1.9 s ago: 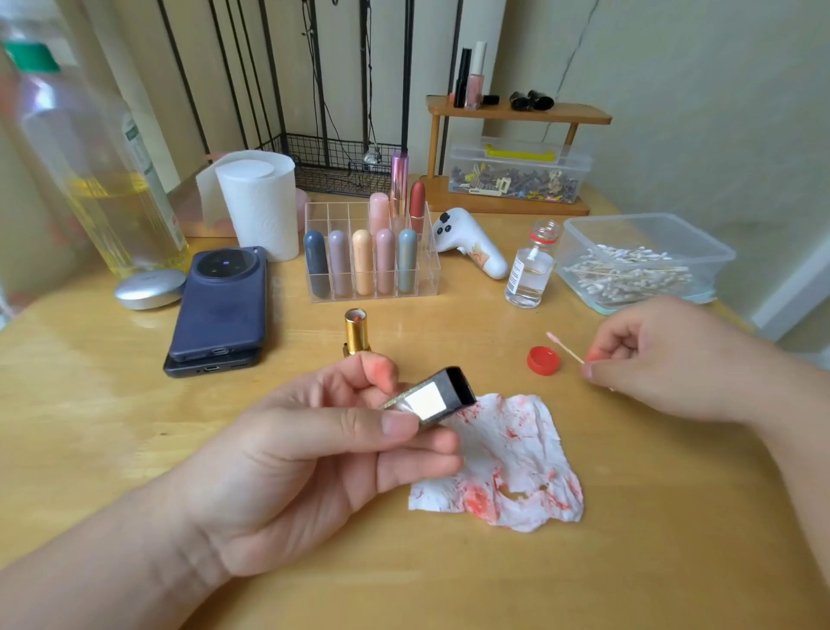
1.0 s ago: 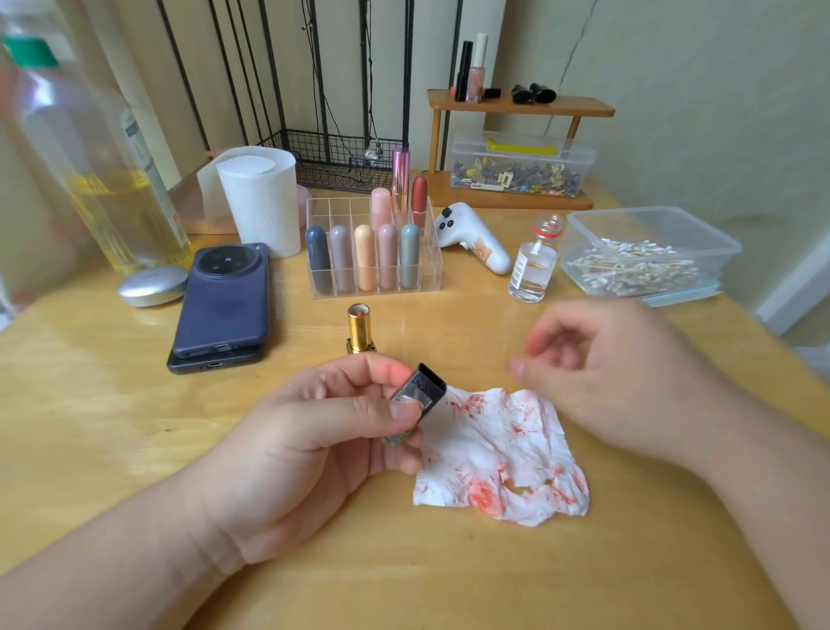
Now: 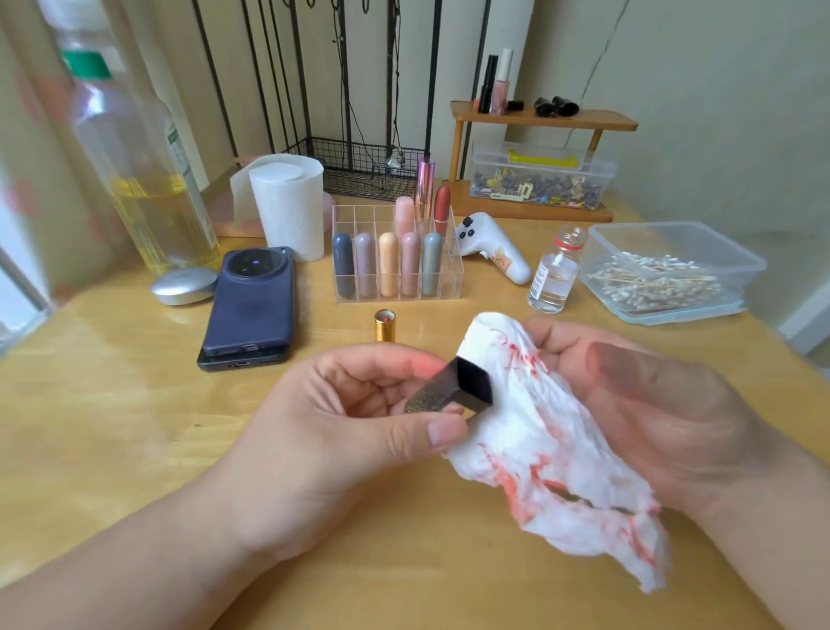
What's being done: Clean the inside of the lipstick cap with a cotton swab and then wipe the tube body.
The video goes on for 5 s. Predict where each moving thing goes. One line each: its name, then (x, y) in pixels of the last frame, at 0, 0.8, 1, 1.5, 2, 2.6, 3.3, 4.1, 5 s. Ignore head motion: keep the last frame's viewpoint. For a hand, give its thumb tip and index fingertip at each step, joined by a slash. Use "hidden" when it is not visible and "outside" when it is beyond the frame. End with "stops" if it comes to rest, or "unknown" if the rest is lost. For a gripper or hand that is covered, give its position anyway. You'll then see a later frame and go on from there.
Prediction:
black and gold square lipstick cap: (453, 391) (453, 398) (460, 394) (458, 417) (451, 390) (455, 413) (456, 421) (448, 426) (433, 366)
red-stained white wipe: (551, 444) (518, 396) (522, 392) (520, 433) (513, 459) (529, 484) (496, 441) (499, 442) (596, 405)
left hand: (464, 445)/(449, 383) (461, 422)/(463, 395) (453, 417)/(469, 396) (453, 427)/(472, 419) (469, 416)/(456, 386) (484, 427)/(455, 433) (470, 391)/(446, 465) (460, 388)/(465, 452) (454, 417)/(462, 372)
right hand: (583, 371)/(469, 364) (509, 391)/(503, 412) (516, 392)/(490, 399) (493, 449)/(533, 472) (484, 434)/(474, 465) (493, 453)/(517, 512) (490, 435)/(498, 490) (492, 423)/(484, 473) (551, 363)/(486, 356)

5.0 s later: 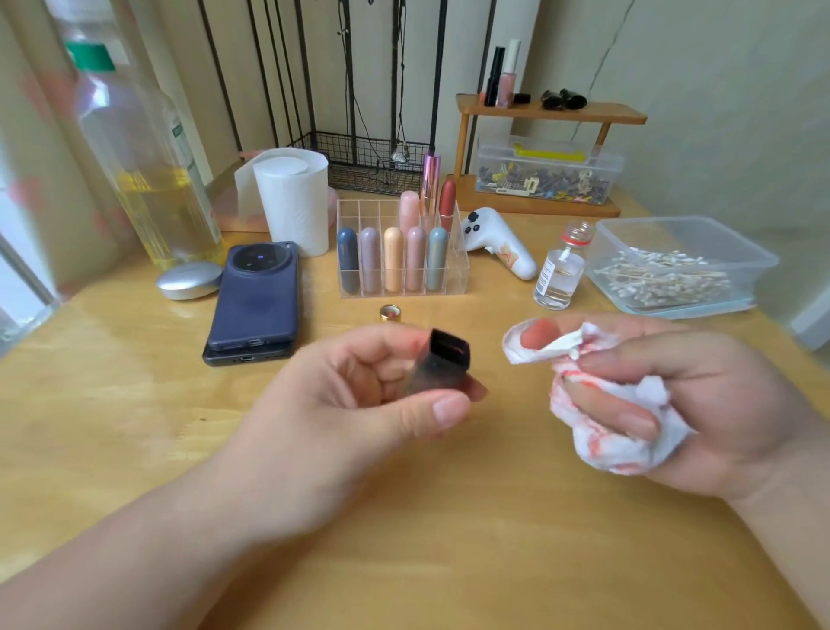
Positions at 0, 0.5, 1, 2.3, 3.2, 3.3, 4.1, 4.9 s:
black and gold square lipstick cap: (440, 362) (401, 346) (344, 336) hidden (358, 341) stops
red lipstick with gold tube and black base: (390, 314) (390, 314) (390, 314) (387, 344) (459, 376) (459, 375) (489, 387) (494, 410)
red-stained white wipe: (607, 403) (539, 451) (529, 444) (545, 426) (520, 398) (518, 387) (527, 436) (533, 457)
left hand: (460, 414)/(468, 369) (428, 375)/(408, 349) (363, 346)/(344, 291) (410, 359)/(383, 356) (481, 403)/(470, 415) (484, 399)/(481, 417) (498, 438)/(484, 439) (515, 441)/(507, 466)
right hand: (559, 359)/(493, 353) (512, 430)/(515, 443) (503, 417)/(519, 425) (555, 400)/(523, 392) (510, 371)/(505, 368) (518, 382)/(502, 379) (485, 394)/(475, 408) (500, 413)/(479, 422)

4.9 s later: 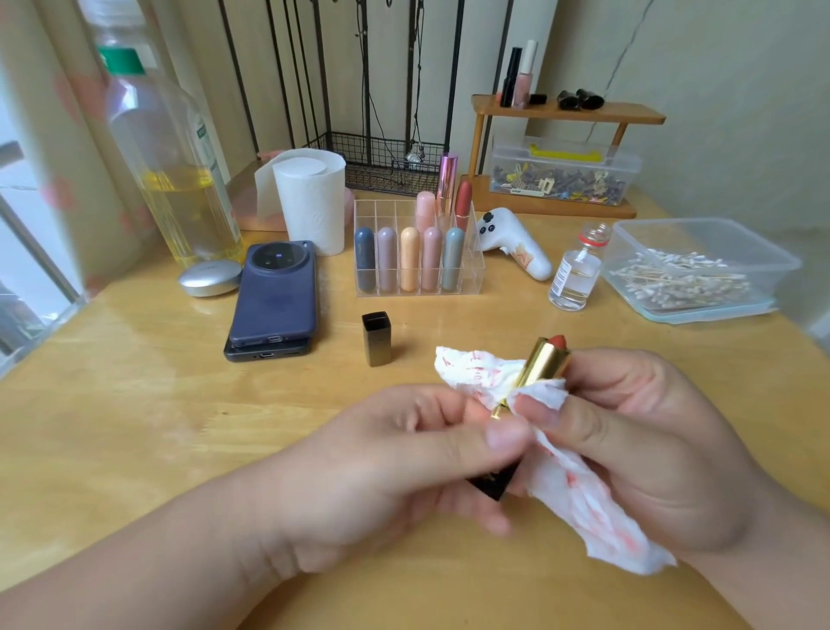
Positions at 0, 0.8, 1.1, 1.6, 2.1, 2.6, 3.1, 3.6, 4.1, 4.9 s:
red lipstick with gold tube and black base: (519, 407) (542, 384) (541, 365) (540, 366) (556, 383) (534, 337) (541, 364) (557, 367) (545, 365) (544, 375)
red-stained white wipe: (555, 455) (580, 439) (562, 420) (555, 418) (554, 410) (545, 412) (555, 419) (575, 426) (557, 415) (550, 418)
left hand: (537, 439)/(525, 464) (527, 446)/(542, 483) (532, 451)/(474, 439) (529, 443)/(521, 444) (528, 455)/(531, 435) (509, 390)/(529, 411) (532, 476)/(500, 431) (539, 429)/(558, 442) (560, 486)/(522, 417) (537, 469)/(515, 424)
right hand: (523, 410)/(500, 419) (551, 403)/(522, 412) (537, 368)/(576, 420) (531, 370)/(580, 436) (554, 426)/(568, 421) (579, 371)/(568, 398) (541, 425)/(538, 392) (546, 404)/(525, 376) (543, 396)/(528, 387) (550, 420)/(548, 393)

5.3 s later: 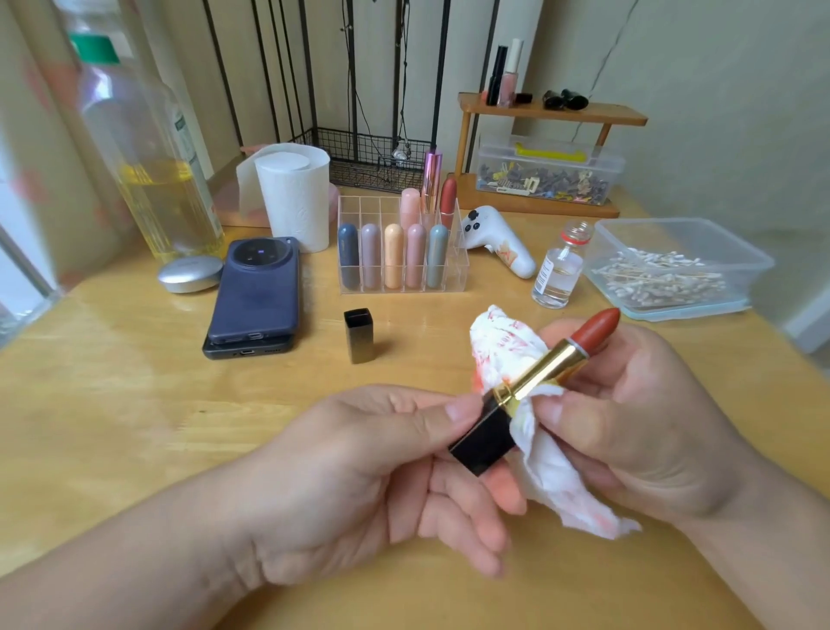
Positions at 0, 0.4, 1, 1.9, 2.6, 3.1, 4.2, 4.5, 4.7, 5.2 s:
red lipstick with gold tube and black base: (528, 388) (524, 373) (521, 382) (520, 394) (494, 403) (511, 399) (500, 382) (494, 382) (487, 393) (455, 409)
red-stained white wipe: (536, 426) (525, 401) (539, 404) (544, 415) (503, 392) (521, 382) (526, 376) (517, 379) (510, 388) (498, 362)
left hand: (487, 405)/(526, 466) (505, 440)/(473, 420) (505, 429)/(522, 449) (505, 442)/(512, 461) (535, 495)/(452, 430) (513, 467)/(518, 408) (512, 468)/(479, 370) (494, 435)/(475, 392) (495, 445)/(491, 406) (468, 441)/(442, 424)
right hand: (536, 409)/(535, 408) (520, 394)/(533, 398) (545, 388)/(512, 383) (545, 379)/(525, 385) (501, 412)/(515, 408) (535, 377)/(527, 386) (549, 361)/(531, 362) (533, 368)/(516, 369) (495, 396)/(513, 389) (508, 388)/(505, 380)

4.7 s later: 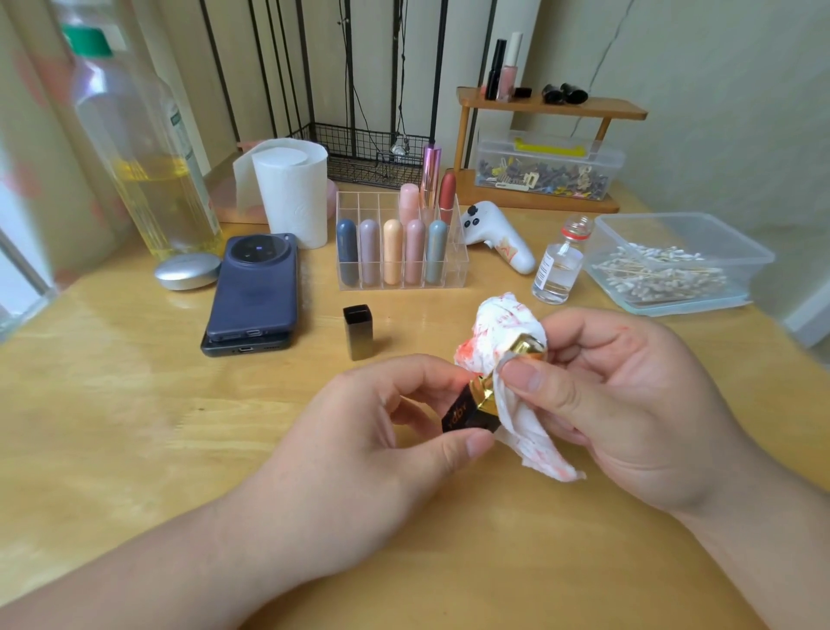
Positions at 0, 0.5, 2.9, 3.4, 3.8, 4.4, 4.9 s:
black and gold square lipstick cap: (359, 331) (359, 331) (359, 331) (359, 331) (359, 328) (386, 298) (451, 314)
red lipstick with gold tube and black base: (488, 388) (456, 405) hidden (447, 414) stops
red-stained white wipe: (511, 383) (499, 357) (642, 317) (565, 311) (458, 361) (463, 382) (463, 382)
left hand: (496, 440)/(492, 402) (468, 437)/(442, 420) (600, 302)/(609, 319) (477, 196)/(480, 171) (382, 344)/(385, 272) (396, 302)/(361, 288) (467, 340)/(422, 313)
right hand: (496, 392)/(515, 384) (509, 384)/(506, 376) (537, 387)/(570, 383) (564, 314)/(557, 319) (484, 378)/(458, 337) (532, 363)/(485, 351) (494, 329)/(481, 282)

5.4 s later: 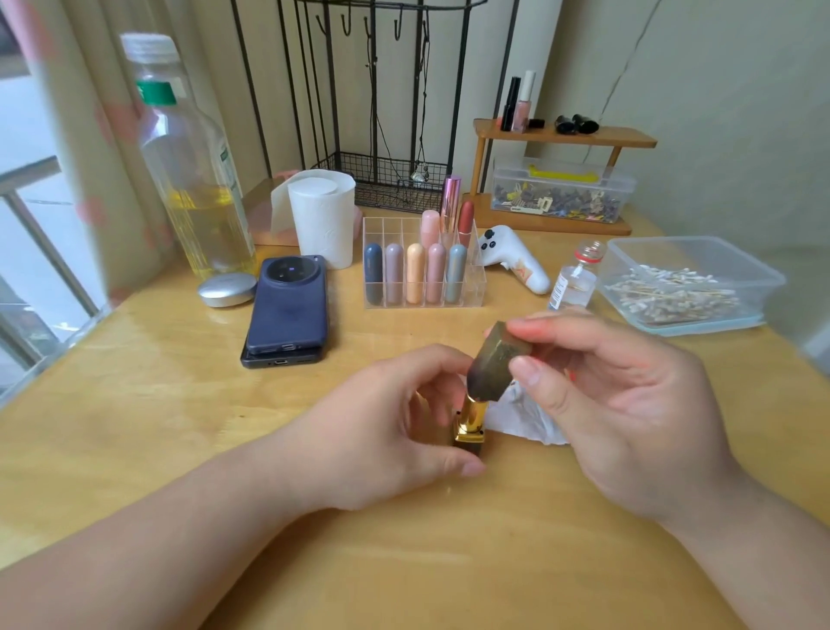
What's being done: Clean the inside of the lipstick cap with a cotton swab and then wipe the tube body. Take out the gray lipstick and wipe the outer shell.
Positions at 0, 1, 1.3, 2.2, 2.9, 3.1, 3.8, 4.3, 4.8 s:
black and gold square lipstick cap: (495, 362) (466, 370) (424, 320) (405, 182) (412, 195) stops
red lipstick with gold tube and black base: (471, 426) (457, 425) (425, 375) (408, 214) (410, 227) stops
red-stained white wipe: (525, 417) (525, 417) (525, 417) (525, 417) (525, 417) (525, 417) (461, 360) (454, 359) (463, 352)
left hand: (483, 466)/(482, 381) (478, 422)/(446, 372) (443, 372)/(403, 342) (382, 299)/(386, 307) (396, 321)/(401, 321) (422, 351)/(424, 348) (455, 370)/(459, 375) (458, 365)/(444, 354) (451, 348)/(457, 356)
right hand: (524, 366)/(514, 330) (473, 402)/(467, 336) (426, 354)/(419, 283) (408, 189)/(407, 160) (441, 190)/(422, 168) (455, 366)/(470, 340) (478, 379)/(475, 385) (470, 365)/(459, 334) (472, 367)/(473, 370)

